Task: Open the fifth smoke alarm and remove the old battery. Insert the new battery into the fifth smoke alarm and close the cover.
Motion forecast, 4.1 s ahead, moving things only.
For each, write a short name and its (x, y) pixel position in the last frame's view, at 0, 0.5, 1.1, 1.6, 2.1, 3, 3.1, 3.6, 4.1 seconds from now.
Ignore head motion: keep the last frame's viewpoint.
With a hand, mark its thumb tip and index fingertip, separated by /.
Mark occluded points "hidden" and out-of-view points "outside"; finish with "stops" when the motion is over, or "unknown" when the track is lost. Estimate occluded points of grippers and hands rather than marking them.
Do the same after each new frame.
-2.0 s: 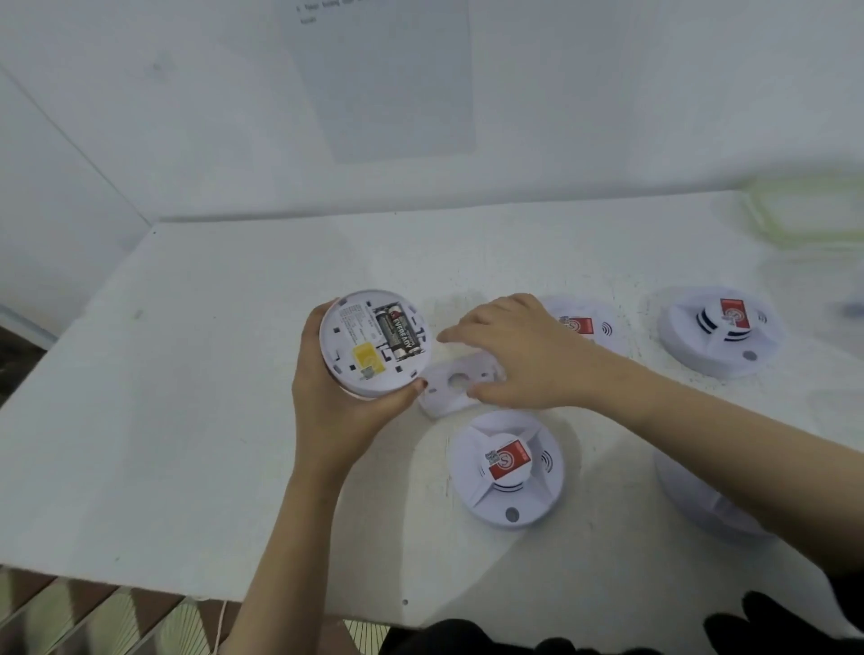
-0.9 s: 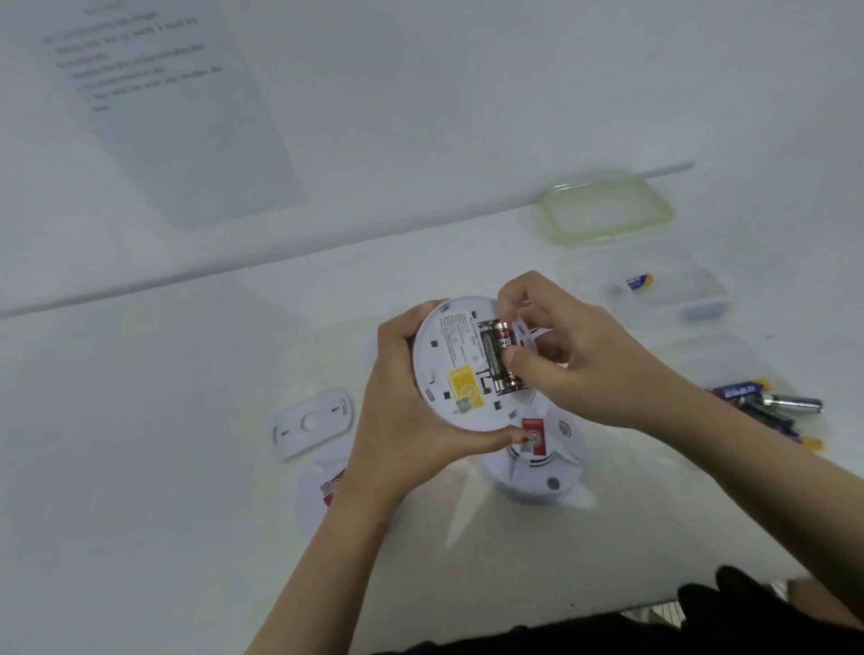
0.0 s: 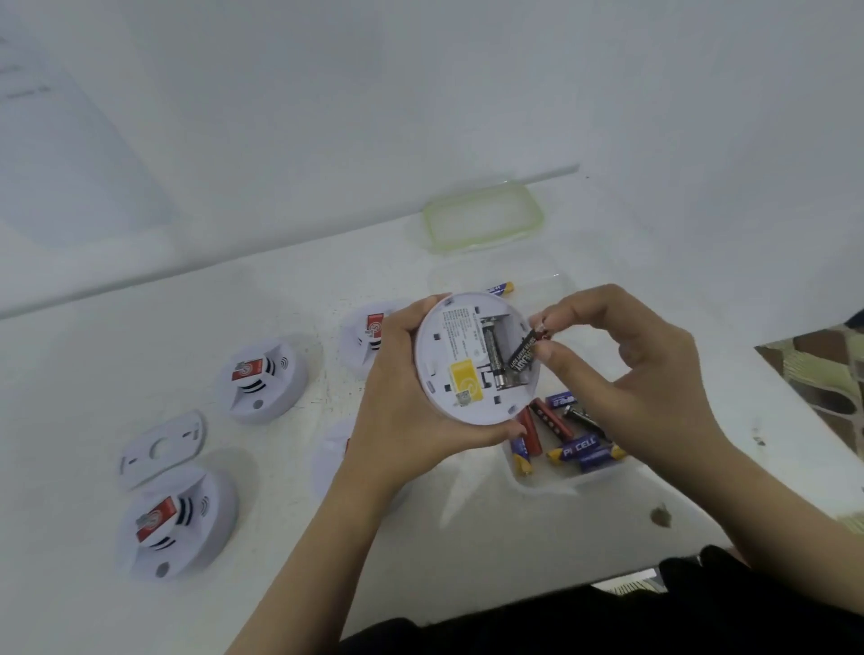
white round smoke alarm: (477, 359) (508, 353) (518, 347) (504, 351) (489, 333) (486, 311) (479, 308) (464, 304) (474, 298)
black AA battery: (527, 348) (577, 381) (638, 421) stops
black AA battery: (493, 352) (513, 350) (524, 354) (522, 358) (587, 395) (637, 442) stops
blue and yellow AA battery: (555, 317) (555, 317) (555, 317) (555, 317) (555, 317) (555, 317) (555, 317) (535, 293) (515, 261)
left hand: (521, 431)/(453, 305) (551, 413)/(488, 287) (560, 400)/(509, 288) (549, 404)/(484, 299) (536, 396)/(467, 273) (522, 368)/(455, 266) (516, 365)/(447, 267) (505, 354)/(434, 269) (512, 347)/(447, 255)
right hand: (542, 343)/(545, 327) (559, 379)/(531, 311) (551, 372)/(535, 324) (557, 375)/(519, 328) (603, 373)/(578, 372) (545, 294)/(537, 284) (551, 302)/(543, 292) (543, 289)/(535, 290) (526, 247)/(531, 234)

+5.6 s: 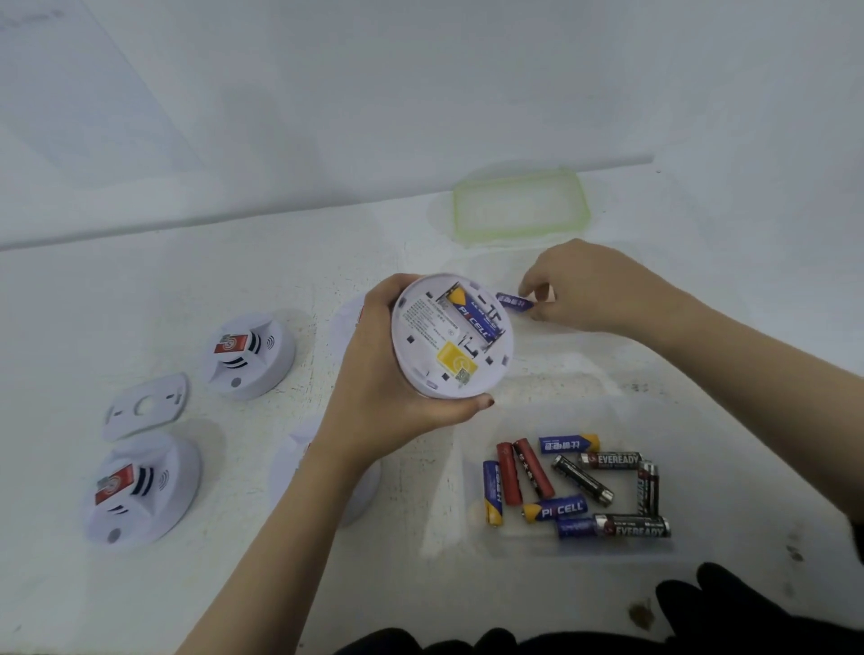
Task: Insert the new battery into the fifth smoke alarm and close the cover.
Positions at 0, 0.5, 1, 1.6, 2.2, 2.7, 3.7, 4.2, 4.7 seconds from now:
white round smoke alarm: (452, 336) (430, 348) (377, 392) (130, 446) outside outside outside outside outside
white oval mounting plate: (144, 405) (144, 405) (144, 405) (144, 405) (144, 405) (124, 405) outside outside outside
blue and yellow AA battery: (477, 313) (462, 329) (397, 352) (148, 403) outside outside hidden hidden hidden
blue and yellow AA battery: (517, 303) (470, 311) (386, 378) (132, 429) outside outside hidden hidden hidden
left hand: (491, 399)/(433, 279) (476, 410)/(404, 291) (429, 454)/(344, 327) (202, 519)/(81, 376) outside outside (4, 487)/outside (1, 490)/outside outside
right hand: (531, 301)/(518, 291) (494, 313)/(483, 297) (416, 383)/(388, 361) (181, 424)/(126, 342) outside (105, 434)/(120, 382) outside outside outside

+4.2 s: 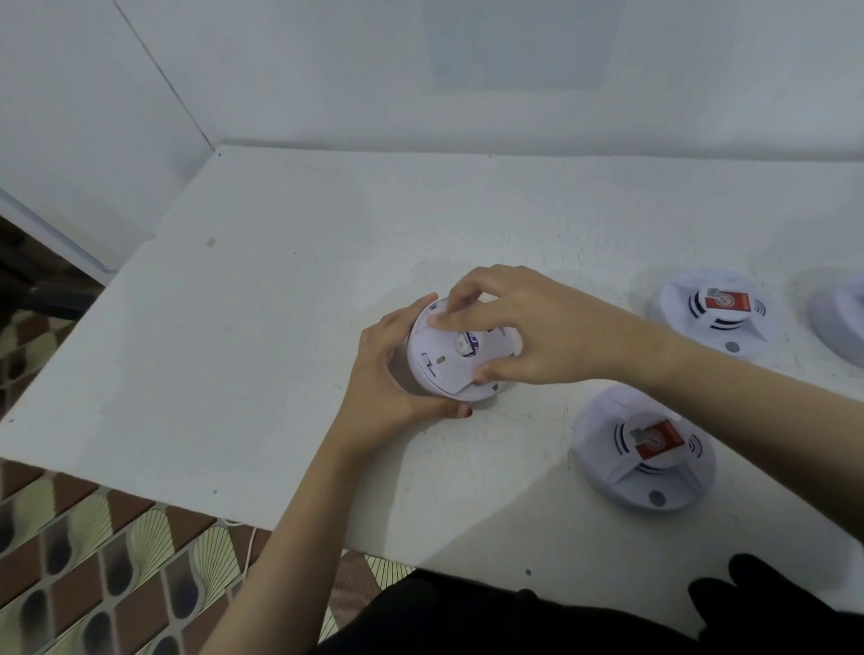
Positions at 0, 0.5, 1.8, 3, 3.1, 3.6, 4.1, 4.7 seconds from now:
white round smoke alarm: (459, 351) (460, 350) (460, 351) (464, 351) (465, 350) (471, 345) (491, 320) (490, 315)
white oval mounting plate: (466, 347) (468, 347) (467, 348) (469, 348) (469, 348) (482, 341) hidden hidden
left hand: (475, 411)/(448, 301) (478, 411)/(448, 301) (472, 411)/(461, 314) (478, 397)/(448, 314) (480, 398)/(452, 316) (508, 387)/(460, 307) (527, 367)/(472, 280) (514, 361)/(468, 279)
right hand: (470, 373)/(434, 324) (477, 374)/(440, 314) (470, 374)/(455, 320) (465, 380)/(468, 316) (465, 381)/(468, 317) (456, 366)/(460, 297) (510, 304)/(479, 279) (508, 332)/(490, 263)

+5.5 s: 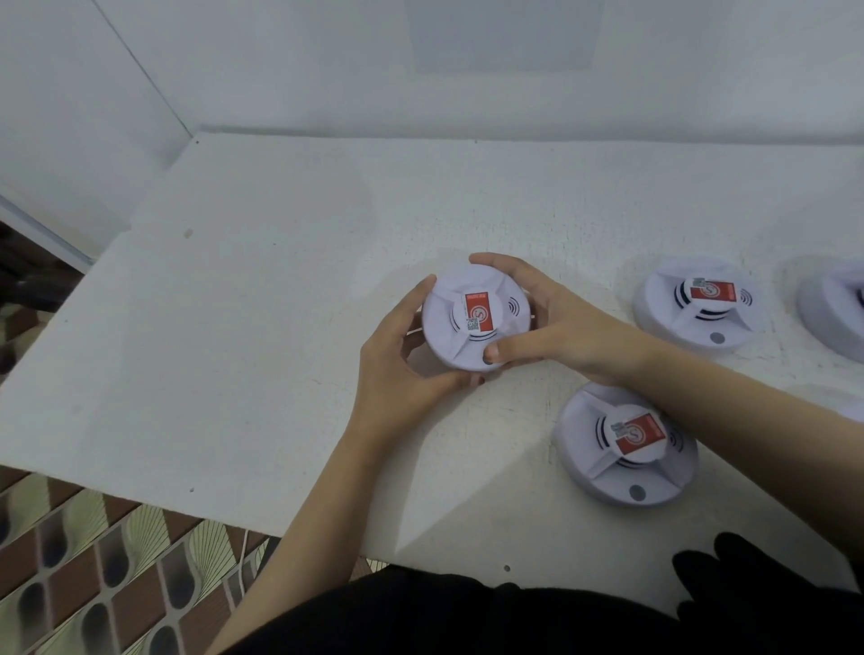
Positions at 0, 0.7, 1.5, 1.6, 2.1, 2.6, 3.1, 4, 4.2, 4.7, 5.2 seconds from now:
white round smoke alarm: (475, 317) (475, 318) (474, 314) (474, 313) (474, 314) (473, 314) (473, 313) (482, 315) (491, 309) (504, 300) (507, 306)
left hand: (491, 366)/(443, 282) (493, 366)/(438, 281) (478, 367)/(437, 282) (479, 369)/(441, 281) (480, 364)/(452, 277) (480, 365)/(448, 274) (477, 366)/(453, 274) (485, 370)/(457, 283) (499, 363)/(464, 273) (500, 348)/(498, 275) (515, 352)/(500, 302)
right hand: (488, 358)/(469, 266) (487, 360)/(468, 266) (505, 334)/(468, 260) (505, 334)/(468, 261) (506, 332)/(469, 261) (504, 331)/(469, 260) (503, 329)/(474, 252) (518, 341)/(488, 273) (525, 329)/(500, 264) (536, 324)/(517, 264) (554, 318)/(548, 276)

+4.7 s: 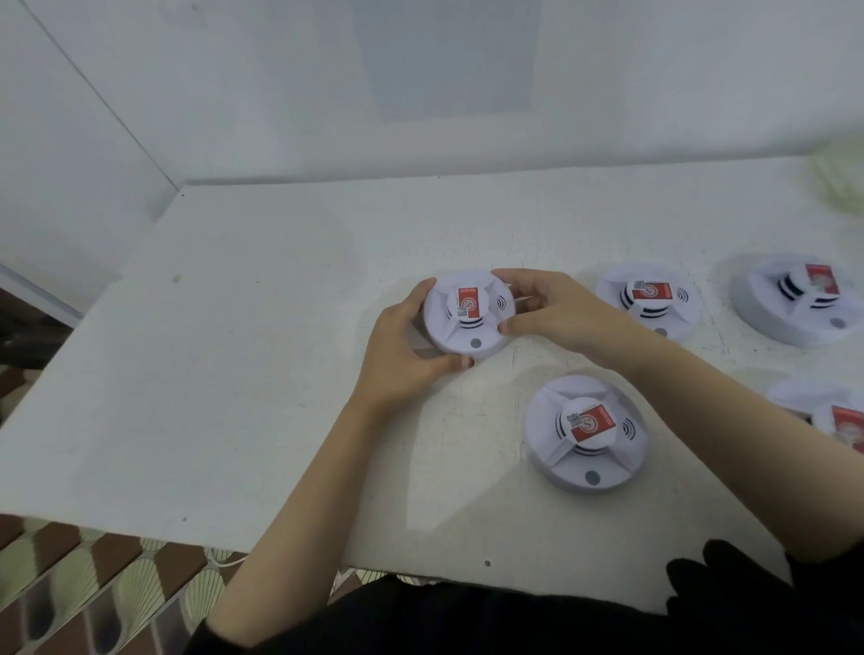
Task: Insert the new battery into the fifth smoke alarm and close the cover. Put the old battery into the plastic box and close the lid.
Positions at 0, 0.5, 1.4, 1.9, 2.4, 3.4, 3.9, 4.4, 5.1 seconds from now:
clear lid with green rim: (842, 173) (842, 173) (842, 173) (845, 184) outside outside outside outside outside
left hand: (469, 357)/(459, 290) (482, 359)/(465, 315) outside (822, 195)/(839, 183) outside outside outside outside outside
right hand: (499, 332)/(478, 280) (513, 325)/(507, 289) outside outside outside outside outside outside outside

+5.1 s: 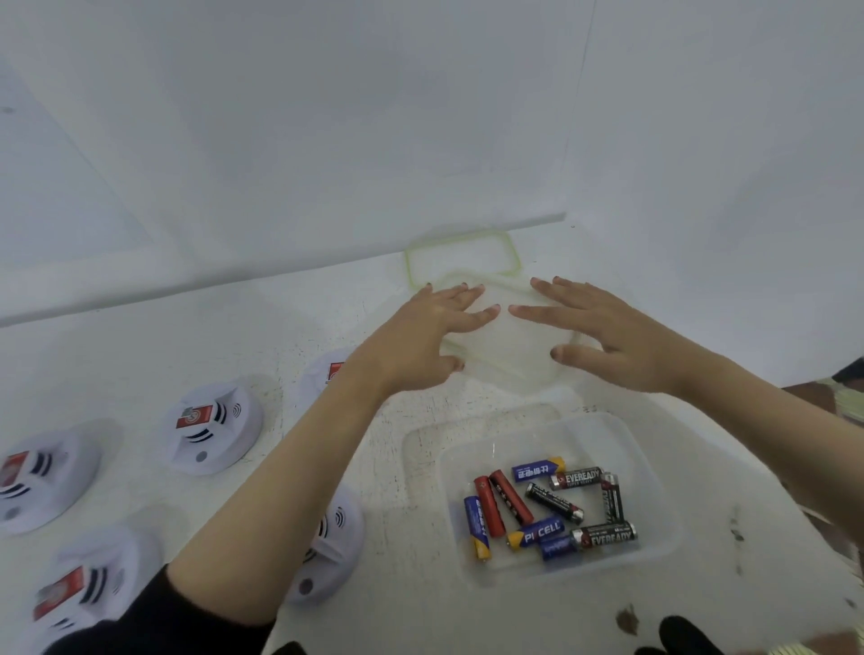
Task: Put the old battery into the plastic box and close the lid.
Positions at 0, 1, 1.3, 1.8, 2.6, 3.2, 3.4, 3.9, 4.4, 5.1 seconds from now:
clear lid with green rim: (502, 331) (492, 337) (501, 341) (491, 327) (469, 326) (486, 331) (491, 330) stops
clear lid with green rim: (462, 258) (462, 258) (462, 258) (462, 258) (462, 258) (462, 258) (462, 258) (462, 258) (476, 224) (541, 380)
clear plastic box: (502, 343) (491, 349) (500, 351) (491, 341) (471, 338) (486, 343) stops
left hand: (458, 350)/(496, 294) (402, 345)/(472, 305) (501, 385)/(491, 300) (463, 367)/(483, 297) (507, 387)/(489, 326) (425, 317)/(431, 300) (433, 325)/(434, 306) (398, 263)/(395, 240) (403, 264)/(410, 237) (415, 394)/(398, 370)
right hand: (548, 352)/(512, 302) (528, 361)/(499, 303) (524, 378)/(501, 302) (548, 344)/(506, 307) (523, 372)/(500, 318) (537, 312)/(519, 291) (541, 302)/(524, 292) (530, 243)/(526, 229) (553, 214)/(550, 210) (606, 331)/(641, 316)

